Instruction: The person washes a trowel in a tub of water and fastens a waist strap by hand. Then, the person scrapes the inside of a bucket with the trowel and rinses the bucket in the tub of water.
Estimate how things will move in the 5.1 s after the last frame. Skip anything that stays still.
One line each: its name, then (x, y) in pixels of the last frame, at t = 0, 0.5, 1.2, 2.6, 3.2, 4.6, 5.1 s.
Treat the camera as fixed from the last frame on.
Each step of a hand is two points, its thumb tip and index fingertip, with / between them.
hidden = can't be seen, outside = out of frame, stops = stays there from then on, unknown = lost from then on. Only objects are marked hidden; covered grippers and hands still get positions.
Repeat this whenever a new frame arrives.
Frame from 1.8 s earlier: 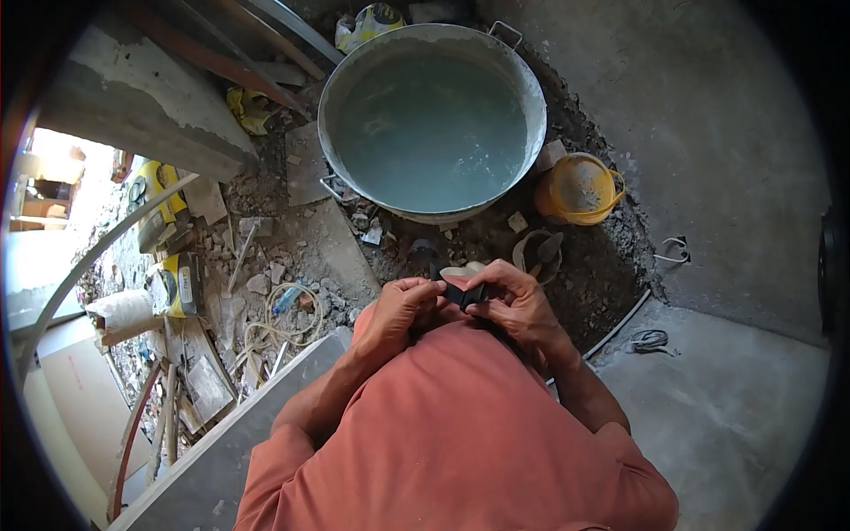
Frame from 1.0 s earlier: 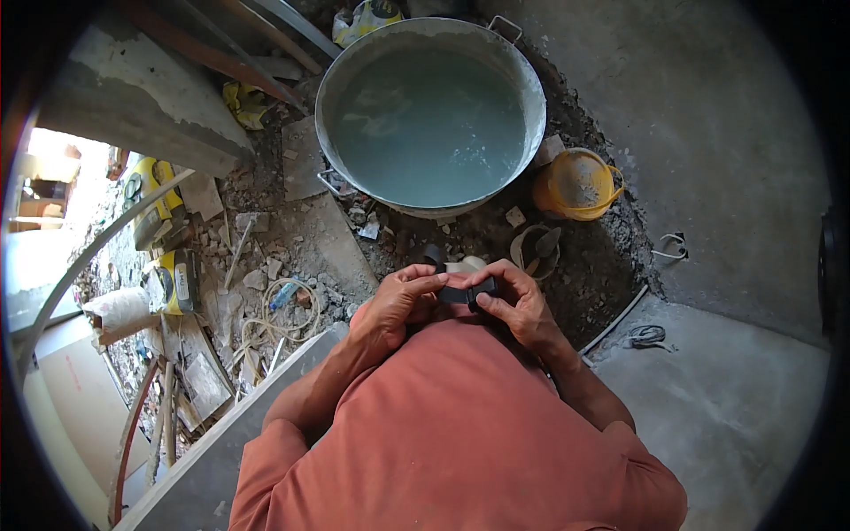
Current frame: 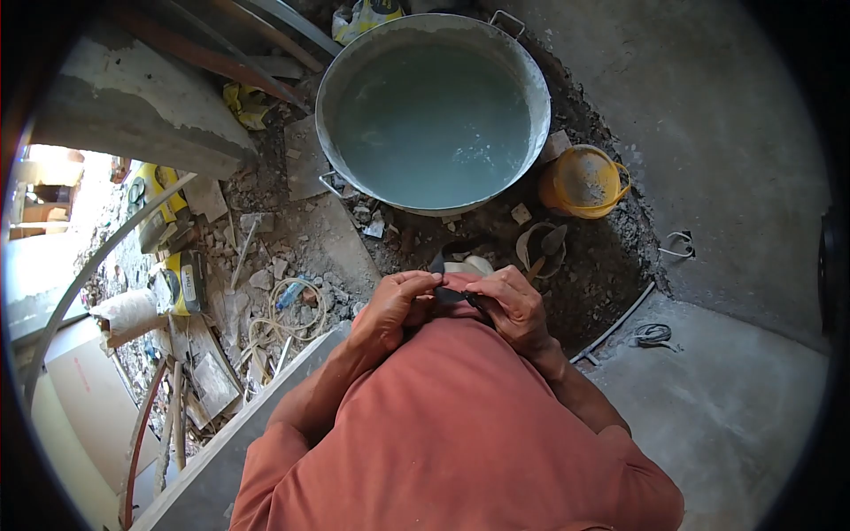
left hand: (439, 276)/(442, 283) (411, 259)/(422, 277) (381, 264)/(398, 250) (385, 249)/(408, 251) (415, 289)/(423, 292) (406, 327)/(406, 309) (401, 347)/(416, 291)
right hand: (481, 296)/(474, 287) (494, 285)/(493, 275) (449, 323)/(451, 310) (433, 288)/(425, 280) (438, 318)/(420, 306) (428, 311)/(416, 305) (425, 300)/(418, 297)

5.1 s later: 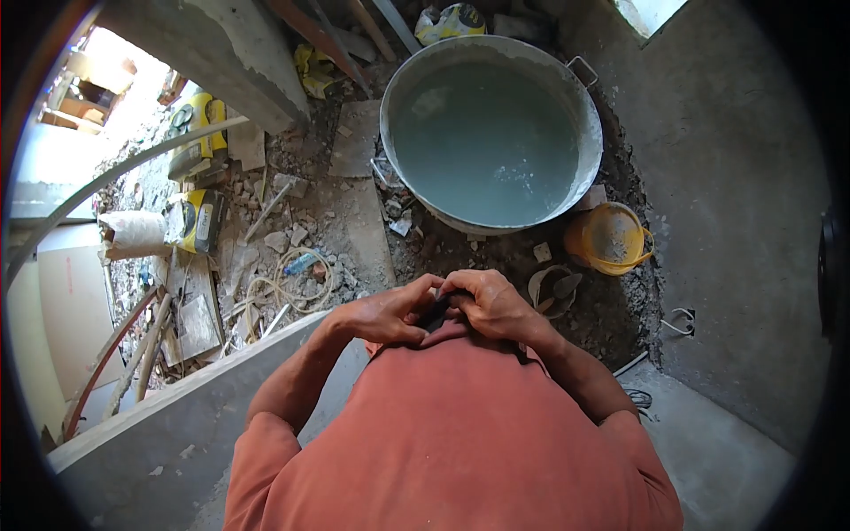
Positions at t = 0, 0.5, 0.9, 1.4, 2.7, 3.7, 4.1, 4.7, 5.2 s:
left hand: (420, 336)/(448, 289) (421, 316)/(433, 280) (420, 315)/(414, 308) (426, 288)/(427, 301) (386, 288)/(387, 289) (443, 310)/(441, 314) (432, 285)/(438, 308) (421, 290)/(426, 292) (418, 294)/(419, 277)
right hand: (454, 299)/(448, 294) (451, 284)/(445, 282) (454, 291)/(447, 288) (460, 307)/(447, 299) (495, 331)/(483, 322) (439, 294)/(438, 277) (436, 318)/(432, 313) (416, 315)/(431, 279) (423, 312)/(428, 280)

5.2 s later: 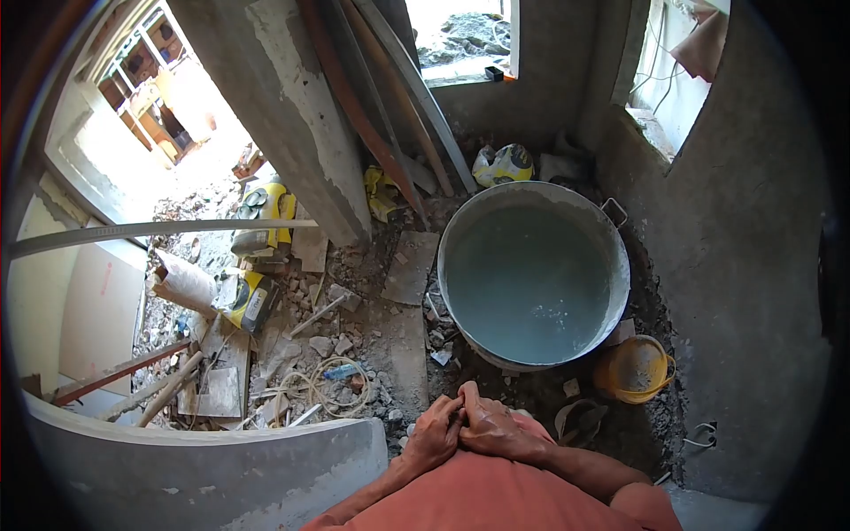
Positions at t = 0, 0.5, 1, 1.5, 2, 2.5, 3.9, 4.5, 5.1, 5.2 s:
left hand: (462, 413)/(465, 400) (463, 417)/(469, 391) (458, 410)/(463, 393) (447, 450)/(460, 423) (446, 440)/(452, 422) (443, 457)/(457, 443) (500, 444)/(519, 436) (491, 402)/(509, 390) (459, 496)/(452, 481) (470, 487)/(451, 477)
right hand: (464, 428)/(472, 403) (468, 422)/(466, 387) (467, 424)/(448, 393) (482, 421)/(483, 419) (482, 422)/(482, 416) (485, 426)/(489, 418) (534, 458)/(527, 438) (591, 401)/(588, 399) (558, 491)/(556, 487) (555, 475)/(553, 474)

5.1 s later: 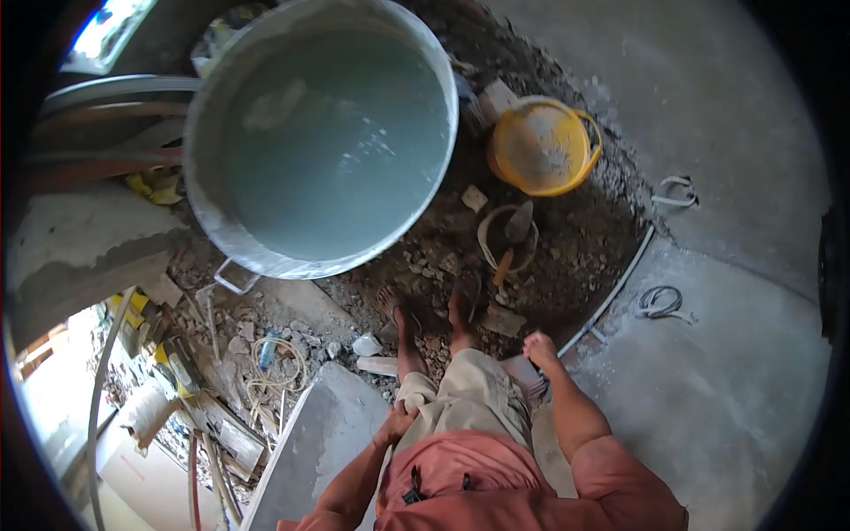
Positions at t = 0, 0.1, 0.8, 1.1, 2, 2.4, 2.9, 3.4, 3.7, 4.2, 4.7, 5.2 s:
wooden-handled trowel: (513, 239) (513, 239) (530, 276) (535, 265) (172, 516) (133, 382) (104, 438) (131, 426) (152, 411) (127, 394) (169, 404) (167, 414)
small cement-crusted bucket: (507, 239) (507, 239) (507, 239) (512, 230) (208, 450) (117, 459) (137, 475) (169, 430) (178, 425) (177, 425) (182, 403) (176, 430)
left hand: (423, 421)/(410, 405) (428, 406)/(406, 401) (427, 408)/(401, 403) (427, 406)/(403, 405) (342, 457)/(341, 383) (102, 465)/(105, 450) (129, 491)/(125, 479) (223, 441)/(229, 416) (207, 429)/(205, 417) (194, 443)/(184, 434) (189, 469)/(207, 467) (210, 443)/(209, 437)
right hand: (529, 344)/(524, 342) (517, 317)/(515, 317) (524, 274)/(528, 277) (526, 265)/(526, 267) (314, 414)/(320, 393) (185, 358)/(191, 338) (135, 418)/(136, 403) (161, 402)/(163, 392) (186, 387)/(189, 376) (149, 383)/(152, 375) (164, 374)/(170, 374) (180, 382)/(183, 376)

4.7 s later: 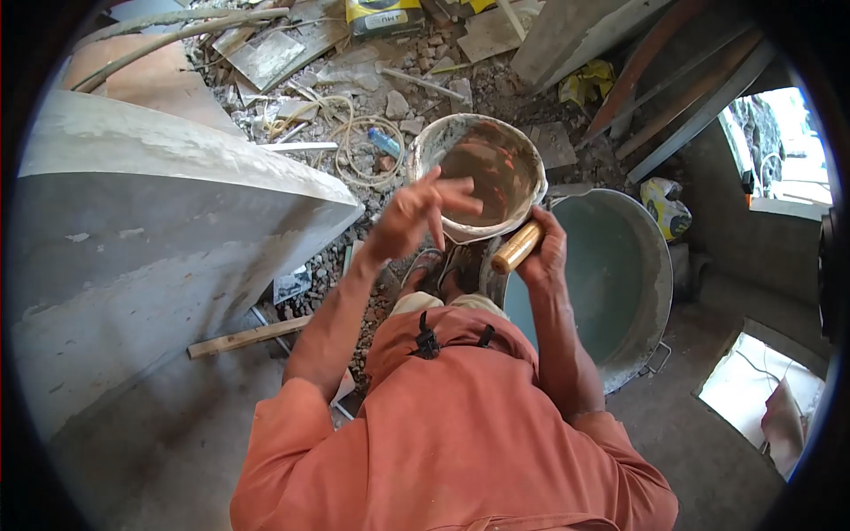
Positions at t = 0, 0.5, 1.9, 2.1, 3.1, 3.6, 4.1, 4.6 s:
wooden-handled trowel: (529, 231) (518, 221) (482, 121) (477, 136) (544, 99) (508, 133) (534, 172) (581, 125)
small cement-crusted bucket: (481, 177) (458, 160) (384, 100) (393, 105) (422, 87) (418, 75) (434, 108) (472, 128)
left hand: (452, 219)/(441, 241) (415, 185)/(409, 167) (375, 125)/(379, 64) (373, 143)/(384, 81) (396, 139)/(414, 87) (399, 130)/(399, 67) (374, 136)/(360, 96) (431, 134)/(435, 91)
right hand: (537, 205)/(527, 200) (515, 210)/(514, 207) (502, 152)/(504, 145) (510, 161)/(515, 152) (560, 136)/(564, 134) (545, 179)/(548, 173) (571, 191)/(580, 177) (619, 166)/(627, 143)

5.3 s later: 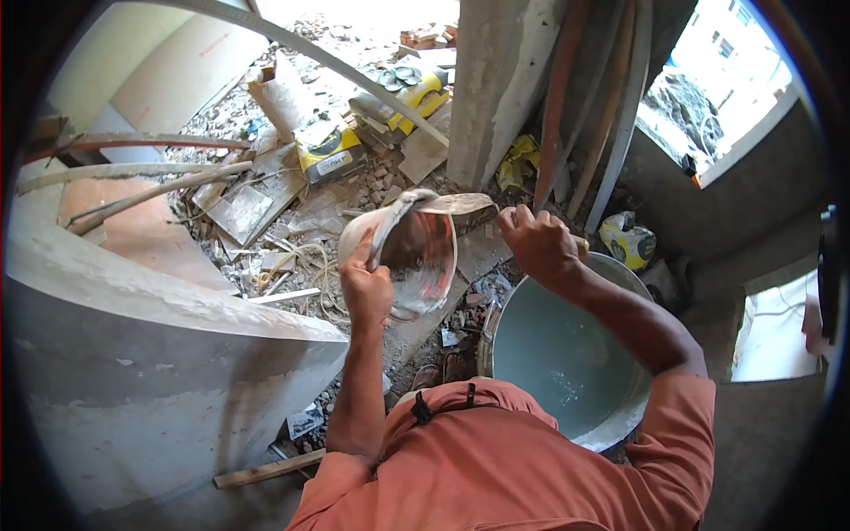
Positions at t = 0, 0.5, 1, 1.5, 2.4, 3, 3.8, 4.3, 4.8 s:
wooden-handled trowel: (475, 204) (465, 269) (462, 211) (460, 256) (505, 223) (488, 267) (440, 238) (440, 249) (454, 253)
small cement-crusted bucket: (401, 255) (388, 235) (426, 248) (383, 238) (426, 273) (426, 247) (383, 254) (370, 271) (363, 251)
left hand: (378, 273)/(372, 230) (371, 260)/(357, 218) (392, 273)/(388, 242) (340, 274)/(325, 245) (352, 254)/(360, 240) (401, 288)/(372, 280) (349, 254)/(347, 219) (351, 250)/(358, 220) (354, 253)/(361, 216)
right hand: (519, 234)/(515, 219) (488, 296)/(492, 284) (480, 246)/(473, 257) (489, 293)/(498, 289) (479, 252)/(480, 248) (472, 266)/(460, 264) (488, 261)/(486, 247) (469, 276)/(479, 269) (476, 276)/(490, 277)

